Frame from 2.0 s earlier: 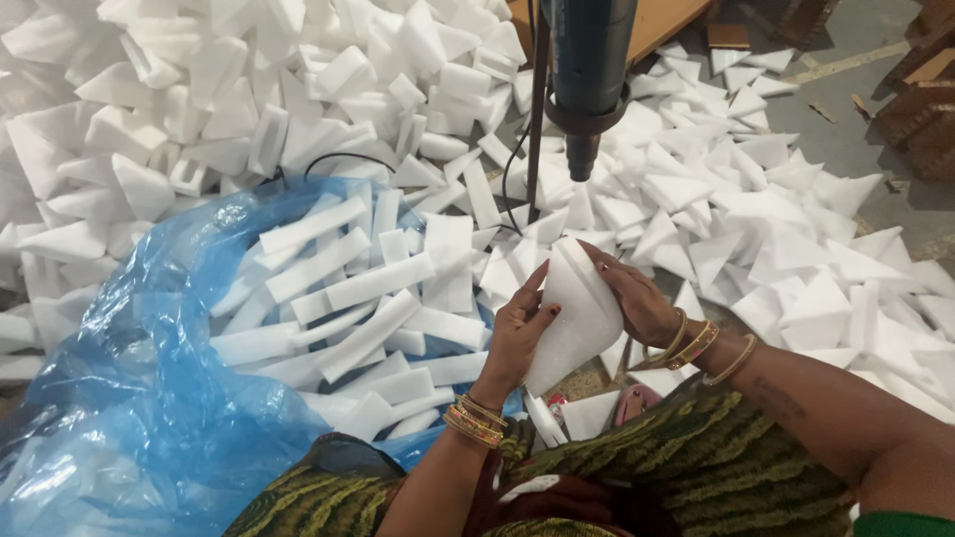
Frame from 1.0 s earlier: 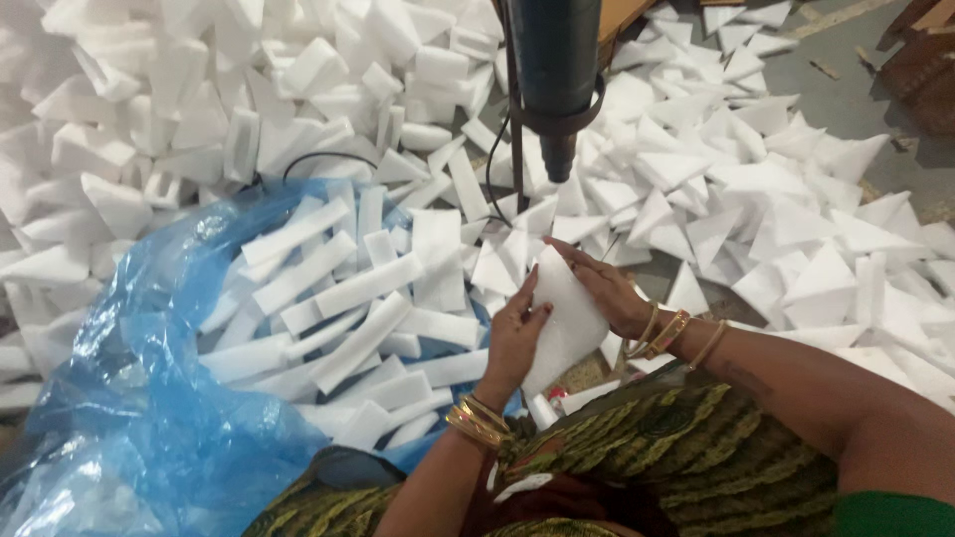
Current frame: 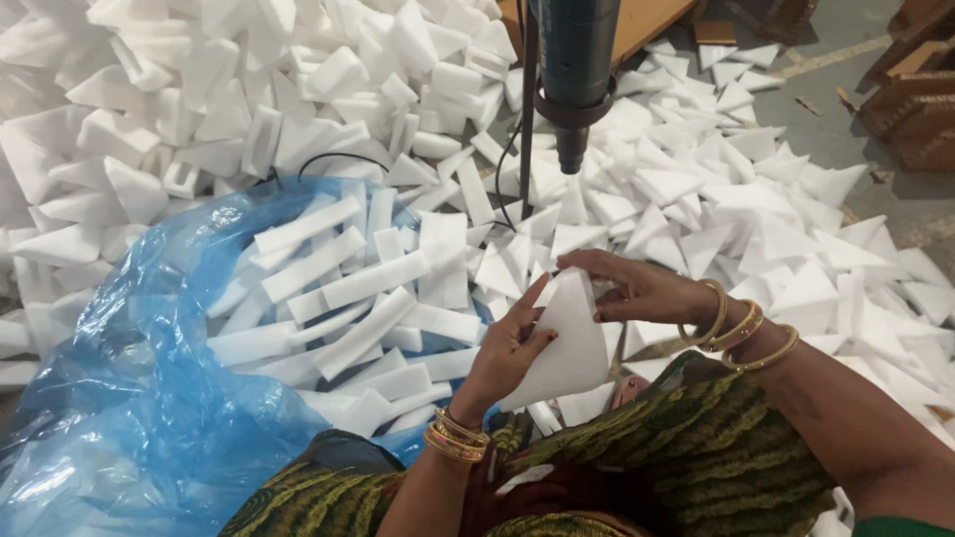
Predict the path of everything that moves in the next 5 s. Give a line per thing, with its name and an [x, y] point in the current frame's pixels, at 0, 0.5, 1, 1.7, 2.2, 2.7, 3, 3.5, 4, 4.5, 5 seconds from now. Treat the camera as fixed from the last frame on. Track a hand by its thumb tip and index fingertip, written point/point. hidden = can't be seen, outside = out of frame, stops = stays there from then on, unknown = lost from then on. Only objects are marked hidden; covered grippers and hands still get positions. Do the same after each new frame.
white foam corner protector: [564, 343] [561, 339] [537, 303] [572, 275] [574, 283] [579, 231] [583, 233] [570, 258] [565, 262] [563, 276] hidden
left hand: [553, 332]/[543, 275] [554, 329]/[554, 280] [550, 330]/[561, 301] [522, 296]/[511, 275] [535, 269]/[527, 255] [539, 172]/[542, 182] [533, 185]/[538, 197] [522, 272]/[505, 245] [509, 270]/[502, 250] [507, 285]/[514, 276] [297, 65]/[245, 52]
right hand: [594, 317]/[558, 261] [593, 315]/[577, 272] [587, 279]/[571, 265] [629, 256]/[612, 237] [613, 272]/[596, 274] [629, 240]/[605, 258] [638, 230]/[618, 242] [628, 228]/[619, 216] [613, 245]/[614, 216] [608, 266]/[605, 236] [609, 326]/[602, 299]

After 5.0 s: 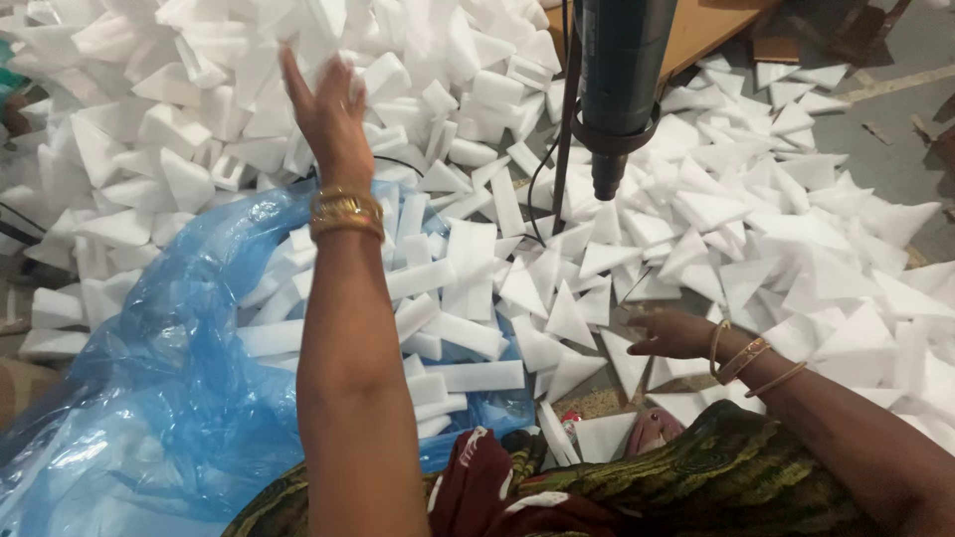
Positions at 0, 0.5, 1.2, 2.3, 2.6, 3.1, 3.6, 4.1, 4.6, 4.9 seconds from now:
white foam strip: [395, 385] [395, 385] [395, 385] [545, 353] [546, 388] [549, 418] [526, 396] [534, 397] [539, 386] [556, 386]
white foam triangle: [671, 367] [671, 367] [671, 367] [656, 303] [588, 313] [565, 326] [545, 341] [555, 338] [559, 330] [577, 331]
left hand: [336, 75]/[290, 60] [437, 310]/[437, 305] [458, 398]/[448, 361] [516, 291]/[515, 276] [512, 297]/[515, 284] [508, 315]/[522, 277] [487, 295]/[513, 273] [511, 304]/[517, 280] [509, 297]/[522, 274] [528, 297]/[544, 274]
right hand: [632, 353]/[628, 323] [638, 364]/[630, 337] [644, 375]/[650, 335] [660, 308]/[661, 289] [606, 310]/[621, 249] [586, 320]/[599, 290] [586, 343]/[563, 334] [590, 341]/[557, 304] [596, 337]/[564, 293] [603, 335]/[579, 295]

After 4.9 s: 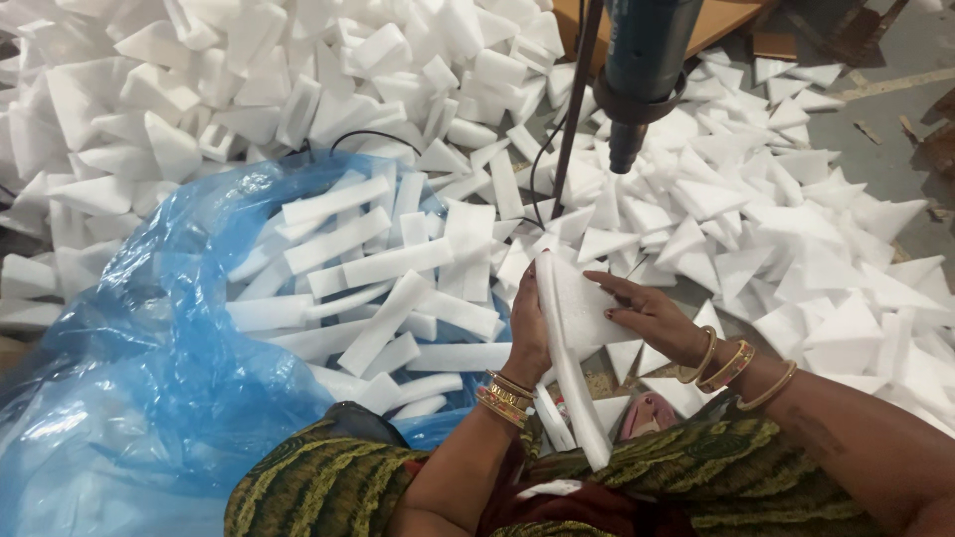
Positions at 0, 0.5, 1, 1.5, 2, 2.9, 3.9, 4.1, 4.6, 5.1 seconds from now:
white foam strip: [566, 362] [576, 361] [594, 275] [585, 319] [564, 350] [552, 312] [557, 313] [539, 299] [464, 299] [489, 295]
white foam triangle: [585, 310] [602, 311] [620, 230] [611, 267] [590, 299] [608, 287] [595, 273] [573, 274] [498, 320] [524, 314]
left hand: [533, 276]/[549, 254] [547, 276]/[565, 258] [584, 195]/[600, 191] [571, 226]/[586, 218] [544, 259]/[554, 244] [561, 290]/[577, 278] [564, 320]/[552, 265] [513, 292]/[514, 269] [463, 275]/[451, 257] [483, 264]/[474, 253]
right hand: [609, 317]/[585, 276] [622, 317]/[601, 280] [631, 238]/[617, 222] [632, 272]/[615, 243] [605, 300]/[590, 265] [614, 309]/[610, 264] [609, 295]/[606, 241] [591, 297]/[590, 260] [556, 315]/[546, 294] [577, 362]/[571, 326]

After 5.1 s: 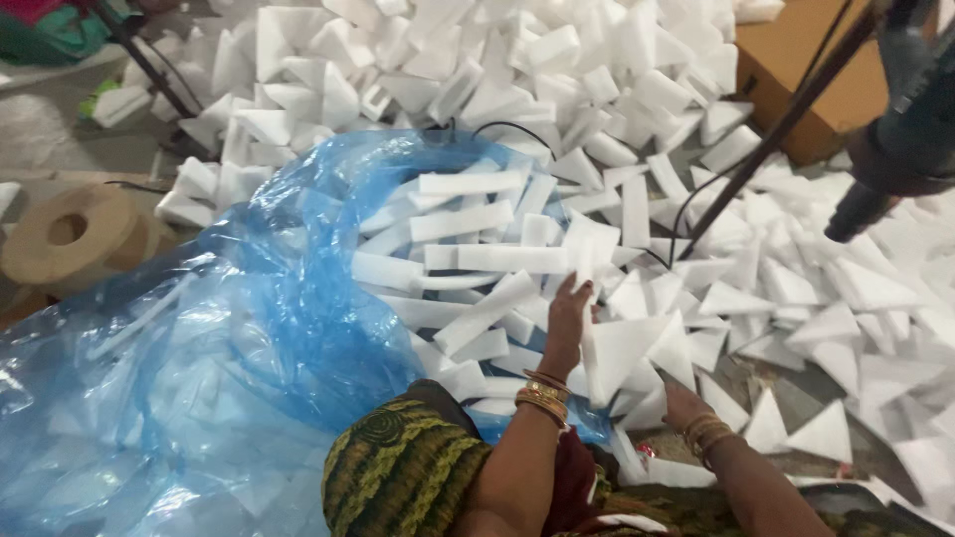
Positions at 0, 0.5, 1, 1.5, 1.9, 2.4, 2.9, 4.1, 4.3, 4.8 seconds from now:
white foam strip: [588, 321] [600, 330] [635, 368] [659, 389] [614, 361] [619, 376] [633, 383] [692, 348] [672, 378] [650, 394]
white foam triangle: [619, 351] [634, 366] [668, 416] [683, 415] [640, 406] [648, 423] [664, 431] [719, 390] [695, 420] [676, 435]
white foam triangle: hidden hidden [678, 321] [734, 325] [687, 352] [666, 350] [681, 359] [746, 318] [721, 352] [700, 367]
left hand: [590, 288]/[580, 274] [607, 298]/[596, 284] [640, 325]/[646, 308] [684, 374]/[672, 315] [618, 322]/[617, 300] [633, 342]/[626, 295] [641, 339]/[646, 302] [708, 288]/[718, 267] [684, 328]/[692, 294] [664, 353]/[667, 311]
right hand: [655, 416]/[656, 377] [646, 392]/[664, 375] [671, 383]/[680, 347] [699, 351]/[699, 349] [741, 346]/[713, 338] [695, 369]/[695, 336] [708, 377]/[702, 324] [773, 339]/[765, 292] [744, 369]/[733, 319] [726, 381]/[709, 330]

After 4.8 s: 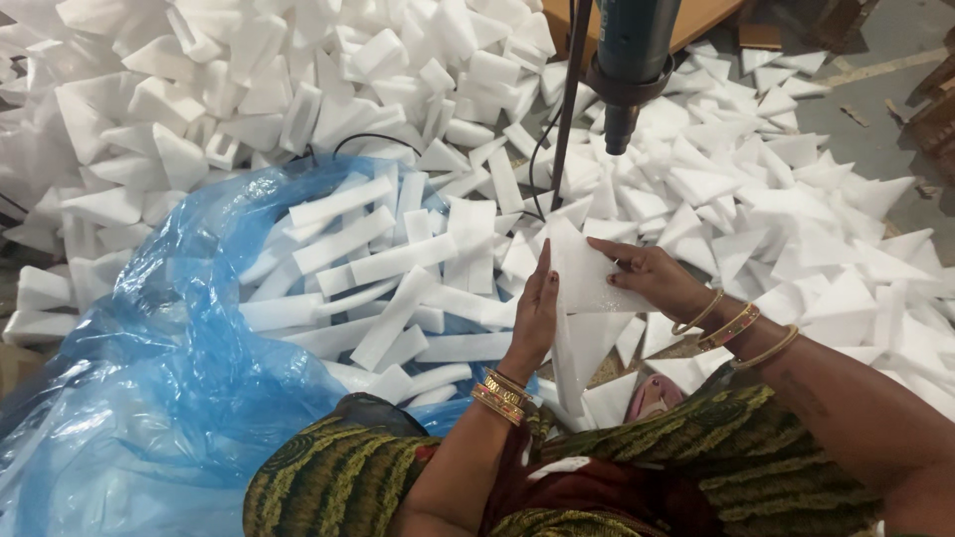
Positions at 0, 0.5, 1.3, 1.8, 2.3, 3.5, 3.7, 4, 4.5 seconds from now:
white foam strip: [560, 316] [554, 317] [576, 369] [615, 316] [621, 334] [605, 241] [602, 277] [611, 319] [615, 341]
white foam triangle: [589, 342] [600, 349] [598, 259] [604, 264] [607, 290] [603, 204] hidden hidden hidden
white foam triangle: [589, 279] [591, 272] [554, 319] [576, 319] [583, 325] [567, 228] [569, 264] [575, 303] [577, 329]
left hand: [557, 277]/[549, 242] [552, 274]/[560, 249] [536, 279]/[560, 263] [571, 304]/[552, 254] [578, 305]/[569, 264] [571, 189]/[573, 162] [572, 234]/[572, 204] [574, 279]/[569, 239] [573, 315]/[566, 267]
right hand: [613, 283]/[588, 246] [618, 241]/[598, 230] [648, 236]/[643, 207] [624, 242]/[623, 222] [603, 266]/[587, 250] [605, 176]/[588, 175] [605, 215]/[579, 218] [600, 253]/[582, 247] [604, 272]/[579, 256]

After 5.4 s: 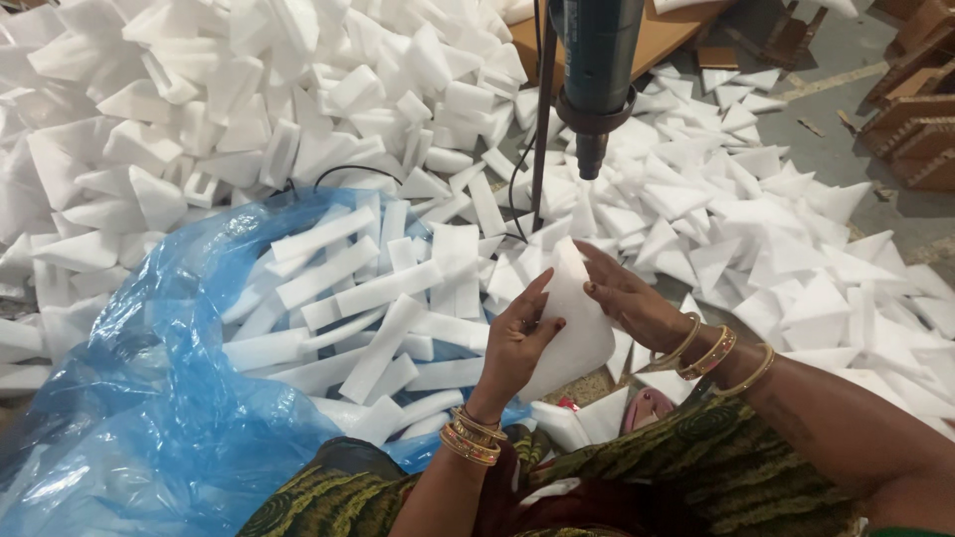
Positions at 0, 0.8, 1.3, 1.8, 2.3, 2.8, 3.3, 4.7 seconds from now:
white foam strip: [604, 340] [594, 273] [600, 333] [588, 352] [587, 319] [557, 302] [622, 332] [606, 269]
white foam triangle: [569, 328] [565, 256] [571, 315] [565, 332] [558, 317] [530, 295] [580, 327] [571, 261]
left hand: [561, 323]/[551, 272] [569, 238]/[563, 191] [573, 297]/[576, 256] [561, 324]/[570, 280] [565, 324]/[562, 280] [522, 301]/[500, 258] [572, 326]/[555, 276] [566, 251]/[560, 219]
right hand: [585, 289]/[572, 246] [604, 230]/[596, 191] [606, 309]/[579, 239] [590, 339]/[577, 258] [585, 320]/[568, 265] [573, 329]/[562, 293] [598, 269]/[584, 250] [584, 193]/[566, 195]

